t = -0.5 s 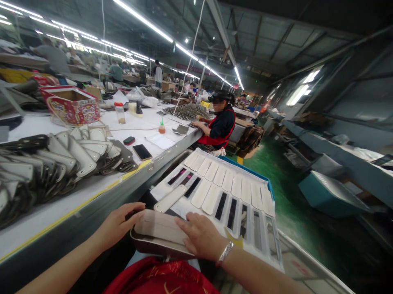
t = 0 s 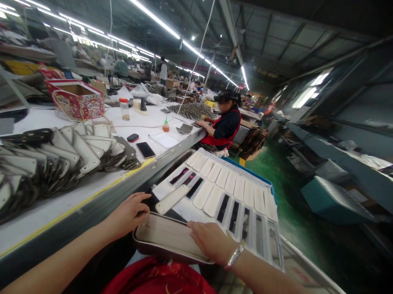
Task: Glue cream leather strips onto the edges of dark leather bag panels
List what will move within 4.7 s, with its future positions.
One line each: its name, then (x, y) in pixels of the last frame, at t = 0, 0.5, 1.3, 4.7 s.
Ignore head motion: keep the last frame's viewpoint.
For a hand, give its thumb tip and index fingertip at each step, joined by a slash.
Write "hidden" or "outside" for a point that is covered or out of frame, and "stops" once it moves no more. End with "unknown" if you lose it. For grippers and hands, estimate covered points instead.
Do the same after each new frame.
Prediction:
left hand: (147, 213)/(147, 217) (154, 220)/(164, 218) (178, 264)/(197, 251) (146, 217)/(138, 230)
right hand: (190, 234)/(187, 227) (190, 236)/(184, 232) (217, 237)/(206, 219) (213, 243)/(211, 253)

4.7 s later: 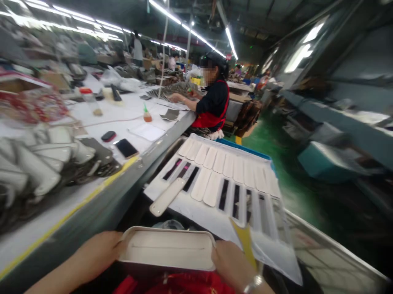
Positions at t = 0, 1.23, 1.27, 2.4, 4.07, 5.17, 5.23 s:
dark leather bag panel with cream strip: (167, 248) (169, 251) (170, 251) (168, 251) (157, 255) (154, 255) (152, 253)
left hand: (126, 237)/(118, 253) (124, 245)/(117, 259) (124, 244)/(117, 259) (127, 243)/(117, 261) (187, 280)/(195, 258) outside/(209, 265) (192, 290)/(202, 254)

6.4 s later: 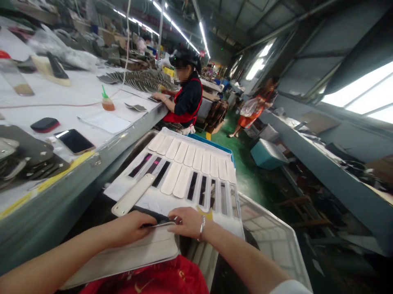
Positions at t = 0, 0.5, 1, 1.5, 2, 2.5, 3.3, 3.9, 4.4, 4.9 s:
dark leather bag panel with cream strip: (129, 255) (134, 259) (130, 255) (125, 257) (119, 254) (127, 251) (118, 258) (117, 256) (116, 255) (120, 254)
left hand: (148, 229)/(154, 227) (150, 237)/(161, 235) (145, 239)/(161, 227) (108, 246)/(136, 231) (66, 260)/(101, 239) (89, 260)/(113, 243) (145, 265)/(150, 268) (147, 256)/(149, 258) (146, 258)/(145, 265) (150, 255)/(149, 259)
right hand: (170, 229)/(169, 221) (168, 234)/(170, 234) (161, 232)/(163, 231) (144, 232)/(139, 231) (99, 240)/(97, 242) (155, 225)/(152, 221) (170, 259)/(167, 261) (166, 247)/(163, 279) (168, 259)/(170, 266) (169, 258)/(169, 262)

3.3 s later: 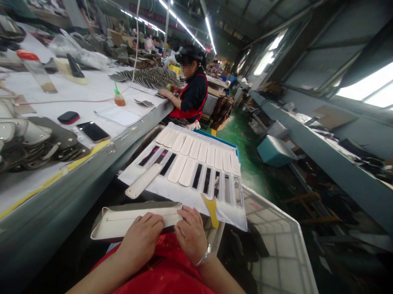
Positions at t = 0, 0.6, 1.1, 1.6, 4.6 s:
left hand: (158, 229)/(162, 233) (160, 222)/(161, 225) (158, 224)/(157, 230) (162, 223)/(161, 227) (106, 221)/(114, 218)
right hand: (178, 226)/(176, 228) (175, 219)/(173, 243) (177, 226)/(178, 232) (178, 226)/(178, 230) (132, 219)/(120, 239)

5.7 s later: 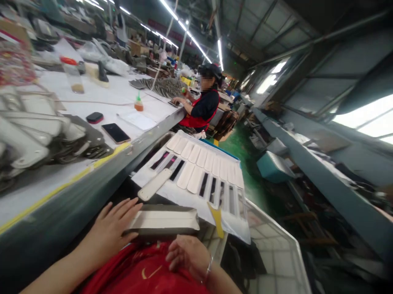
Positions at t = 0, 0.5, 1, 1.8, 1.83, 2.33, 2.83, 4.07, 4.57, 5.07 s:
dark leather bag panel with cream strip: (160, 221) (154, 224) (159, 221) (173, 210) (173, 210) (173, 211) (166, 223) (171, 213) (180, 214) (179, 218)
yellow plastic scraper tool: (217, 219) (218, 217) (234, 214) (205, 206) (205, 206) (203, 206) (203, 212) (207, 207) (209, 210) (213, 220)
left hand: (129, 231)/(139, 208) (178, 233)/(180, 209) (185, 235)/(184, 209) (195, 191)/(202, 207) (195, 191)/(201, 207) (193, 193)/(193, 210) (184, 212)/(188, 210) (194, 203)/(191, 214) (201, 208)/(200, 215) (201, 212)/(198, 210)
right hand: (176, 232)/(168, 248) (216, 224)/(222, 219) (234, 209)/(228, 216) (203, 204)/(204, 209) (203, 204)/(203, 209) (192, 196)/(196, 206) (191, 202)/(194, 210) (190, 202)/(194, 206) (191, 206)/(193, 211) (198, 210)/(200, 220)

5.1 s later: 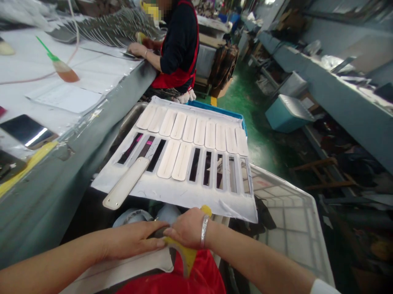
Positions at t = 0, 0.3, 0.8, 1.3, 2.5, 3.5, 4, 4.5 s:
dark leather bag panel with cream strip: (120, 266) (118, 258) (119, 269) (101, 280) (85, 280) (85, 271) (87, 262) (84, 276)
yellow plastic scraper tool: (189, 247) (199, 239) (204, 250) (202, 286) (180, 276) (161, 263) (174, 271) (189, 280)
left hand: (165, 240)/(172, 223) (163, 228)/(172, 222) (166, 231)/(172, 232) (158, 276)/(165, 224) (144, 261)/(168, 228) (135, 260)/(162, 223) (142, 243)/(164, 222) (148, 285)/(156, 228)
right hand: (166, 230)/(178, 234) (186, 215)/(196, 229) (195, 221)/(205, 239) (194, 277)/(191, 269) (165, 270)/(169, 259) (154, 266)/(158, 250) unknown

